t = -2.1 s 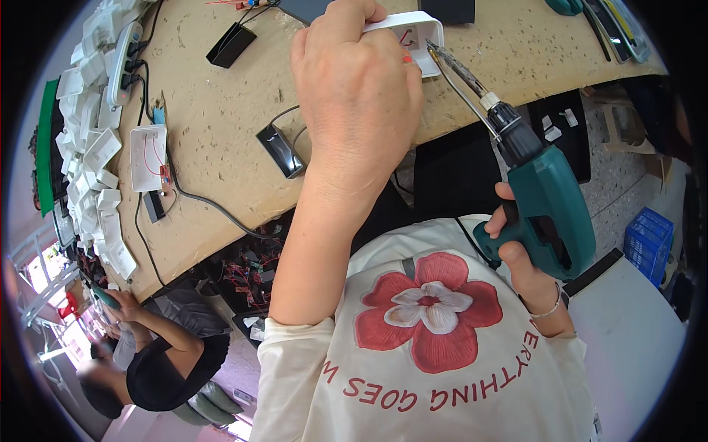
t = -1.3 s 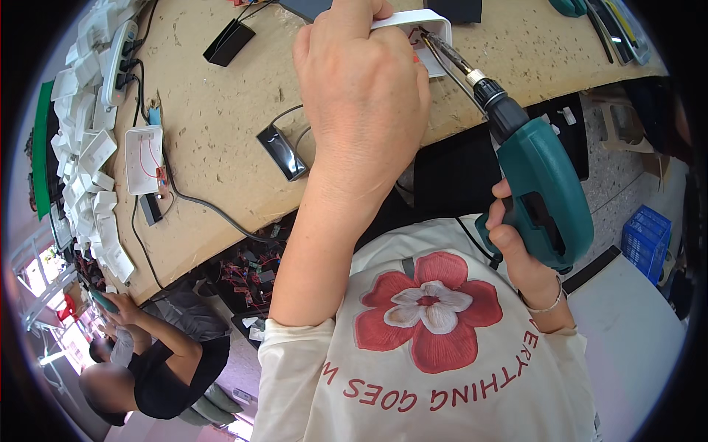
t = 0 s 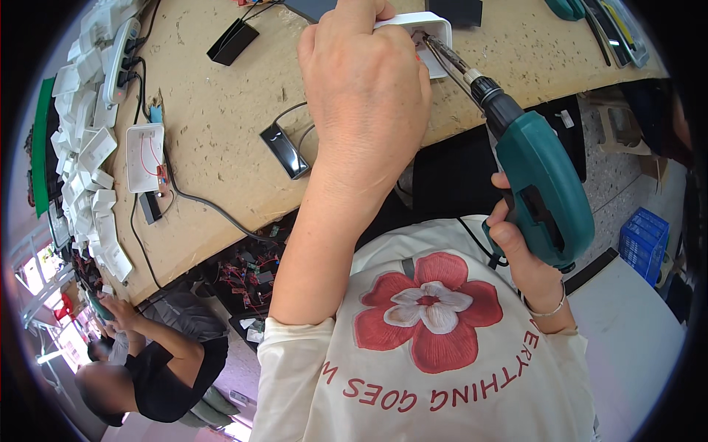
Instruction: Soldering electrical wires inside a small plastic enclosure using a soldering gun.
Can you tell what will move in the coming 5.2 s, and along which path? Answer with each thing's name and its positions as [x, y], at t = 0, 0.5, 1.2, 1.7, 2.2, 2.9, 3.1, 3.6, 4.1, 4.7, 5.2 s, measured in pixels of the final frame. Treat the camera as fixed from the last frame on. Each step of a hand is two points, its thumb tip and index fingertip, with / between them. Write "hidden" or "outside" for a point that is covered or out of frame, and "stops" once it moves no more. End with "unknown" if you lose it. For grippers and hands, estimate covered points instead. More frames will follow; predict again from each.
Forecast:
teal soldering gun: [537, 177] [540, 183] [535, 179] [540, 183] [539, 184] [568, 205] [570, 205] [579, 197] [581, 198] [573, 179] [592, 157]
white plastic enclosure: [416, 43] [417, 43] [417, 43] [417, 43] [417, 43] [415, 40] [414, 40] [385, 49] [390, 62] [158, 154] [151, 161]
white plastic enclosure: hidden hidden hidden hidden hidden hidden hidden hidden [85, 164] [85, 164] [108, 143]
left hand: [405, 54]/[402, 43] [406, 54]/[402, 44] [407, 55]/[400, 43] [408, 55]/[401, 44] [406, 54]/[400, 45] [400, 44]/[393, 38] [400, 44]/[393, 36] [381, 99]/[372, 26] [355, 77]/[338, 57] [154, 169]/[128, 164] [99, 148]/[89, 158]
right hand: [485, 226]/[504, 186] [490, 236]/[505, 189] [485, 230]/[500, 195] [488, 237]/[507, 182] [489, 240]/[506, 183] [515, 260]/[528, 187] [518, 257]/[530, 186] [533, 244]/[548, 173] [544, 238]/[560, 170] [535, 217]/[548, 156] [565, 203]/[562, 133]

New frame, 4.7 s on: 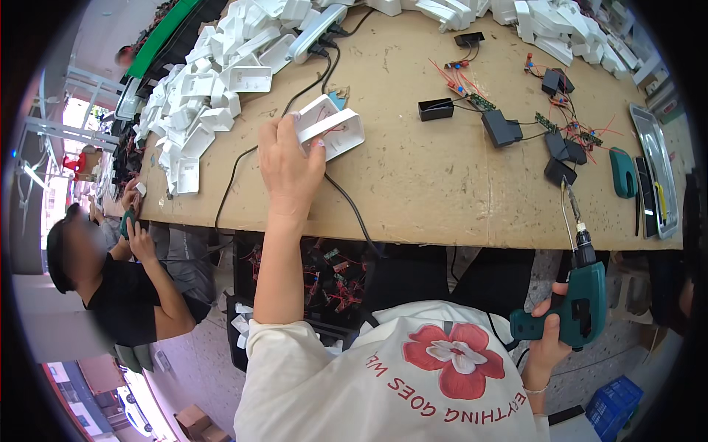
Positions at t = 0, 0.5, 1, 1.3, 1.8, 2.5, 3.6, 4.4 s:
teal soldering gun: [582, 298] [597, 287] [592, 272] [594, 279] [597, 292] [598, 295] [570, 234] [569, 233]
white plastic enclosure: [249, 78] [253, 82] [247, 83] [241, 84] [480, 185] [503, 182] stops
circuit board with red wires and black boxes: [470, 99] [470, 99] [470, 99] [470, 99] [470, 99] [463, 92] [421, 153] [454, 210]
left hand: [311, 140]/[294, 118] [245, 78]/[228, 77] [253, 86]/[229, 93] [231, 92]/[223, 91] [481, 161]/[510, 146] [445, 99]/[455, 84] [425, 141]/[420, 129] [469, 199]/[473, 192]
right hand: [553, 314]/[572, 282] [573, 309]/[585, 271] [569, 295]/[582, 256] [568, 300]/[582, 261] [575, 314]/[590, 273] [578, 317]/[587, 279] [563, 259]/[553, 208] [561, 263]/[559, 204]

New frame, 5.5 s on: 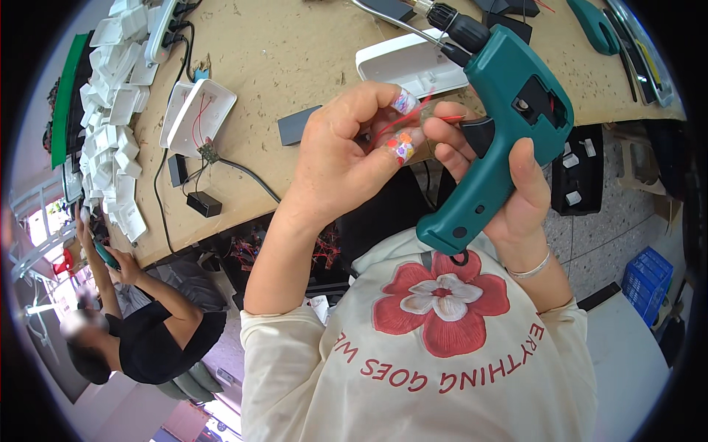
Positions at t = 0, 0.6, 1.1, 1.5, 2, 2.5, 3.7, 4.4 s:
teal soldering gun: [518, 105] [553, 96] [542, 101] [554, 110] [572, 130] [583, 224] [594, 228] [565, 203]
white plastic enclosure: [412, 64] [412, 64] [412, 64] [412, 64] [412, 64] [426, 62] [425, 63] [431, 62]
circuit board with red wires and black boxes: [382, 130] [381, 117] [396, 121] [410, 147] [412, 143] [406, 86] [427, 112] [402, 87]
left hand: [407, 137]/[402, 105] [396, 113]/[394, 95] [424, 116]/[413, 99] [429, 147]/[425, 137] [439, 153]/[438, 135] [416, 81]/[413, 66] [463, 102]/[454, 88] [427, 75]/[421, 67]
right hand: [534, 135]/[463, 88] [555, 123]/[515, 65] [510, 138]/[504, 73] [483, 155]/[511, 83] [495, 159]/[515, 110] [537, 262]/[548, 199] [548, 267]/[557, 206] [520, 245]/[535, 184]

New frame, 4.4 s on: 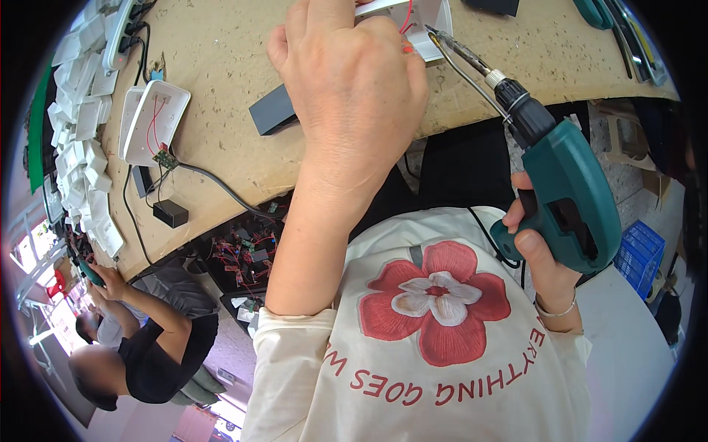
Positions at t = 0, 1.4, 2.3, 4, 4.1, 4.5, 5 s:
teal soldering gun: [566, 188] [558, 170] [560, 172] [566, 184] [567, 185] [564, 179] [563, 172]
right hand: [517, 236]/[530, 165] [506, 227]/[527, 169] [509, 229]/[543, 148] [514, 239]/[544, 155] [515, 240]/[544, 156] [514, 234]/[541, 153] [514, 226]/[543, 148]

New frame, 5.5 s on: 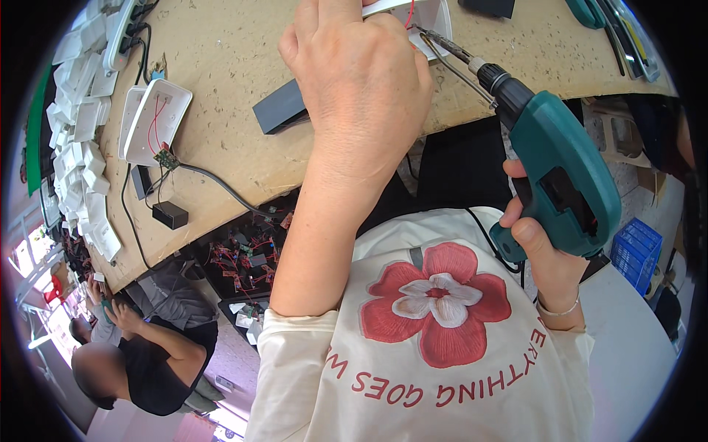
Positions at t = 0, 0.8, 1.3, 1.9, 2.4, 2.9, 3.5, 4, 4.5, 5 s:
left hand: [398, 43]/[390, 36] [398, 43]/[390, 34] [397, 41]/[387, 37] [395, 40]/[392, 26] stops
right hand: [514, 223]/[539, 141] [512, 221]/[540, 138] [512, 223]/[539, 139] [518, 235]/[535, 157] [515, 226]/[529, 149] [502, 214]/[518, 150] [502, 211]/[512, 171] [499, 214]/[515, 173] [499, 224]/[522, 148] [498, 218]/[515, 160]

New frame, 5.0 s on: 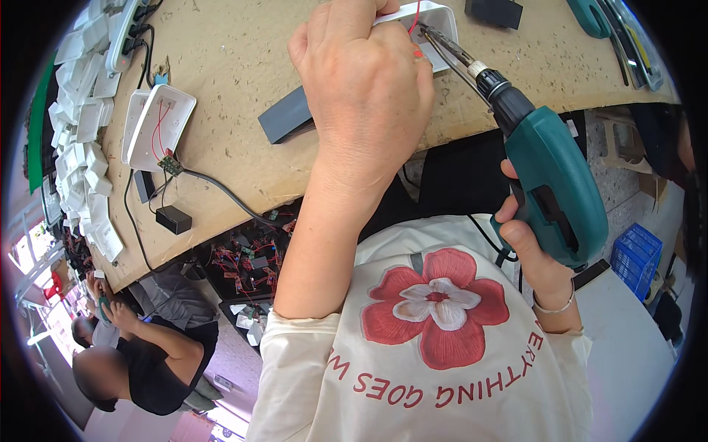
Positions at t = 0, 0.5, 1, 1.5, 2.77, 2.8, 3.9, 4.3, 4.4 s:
teal soldering gun: [551, 177] [550, 178] [553, 181] [575, 211] [583, 122] [581, 116] [570, 105] [609, 176] [604, 194]
circuit board with red wires and black boxes: [378, 69] [378, 68] [378, 69] [378, 68] [410, 92] [410, 92] [406, 93] [394, 72] [395, 72]
left hand: [404, 50]/[403, 35] [405, 49]/[404, 34] [403, 48]/[404, 36] [404, 48]/[401, 35] [411, 94]/[431, 67] [409, 98]/[433, 71] [409, 99]/[414, 73] [407, 67]/[400, 51] [415, 66]/[408, 52]
right hand: [497, 230]/[516, 174] [495, 235]/[520, 160] [498, 229]/[516, 187] [522, 261]/[533, 187] [620, 178]/[533, 71] [618, 171]/[526, 66] [614, 137]/[524, 56] [599, 237]/[562, 135] [580, 256]/[558, 158]

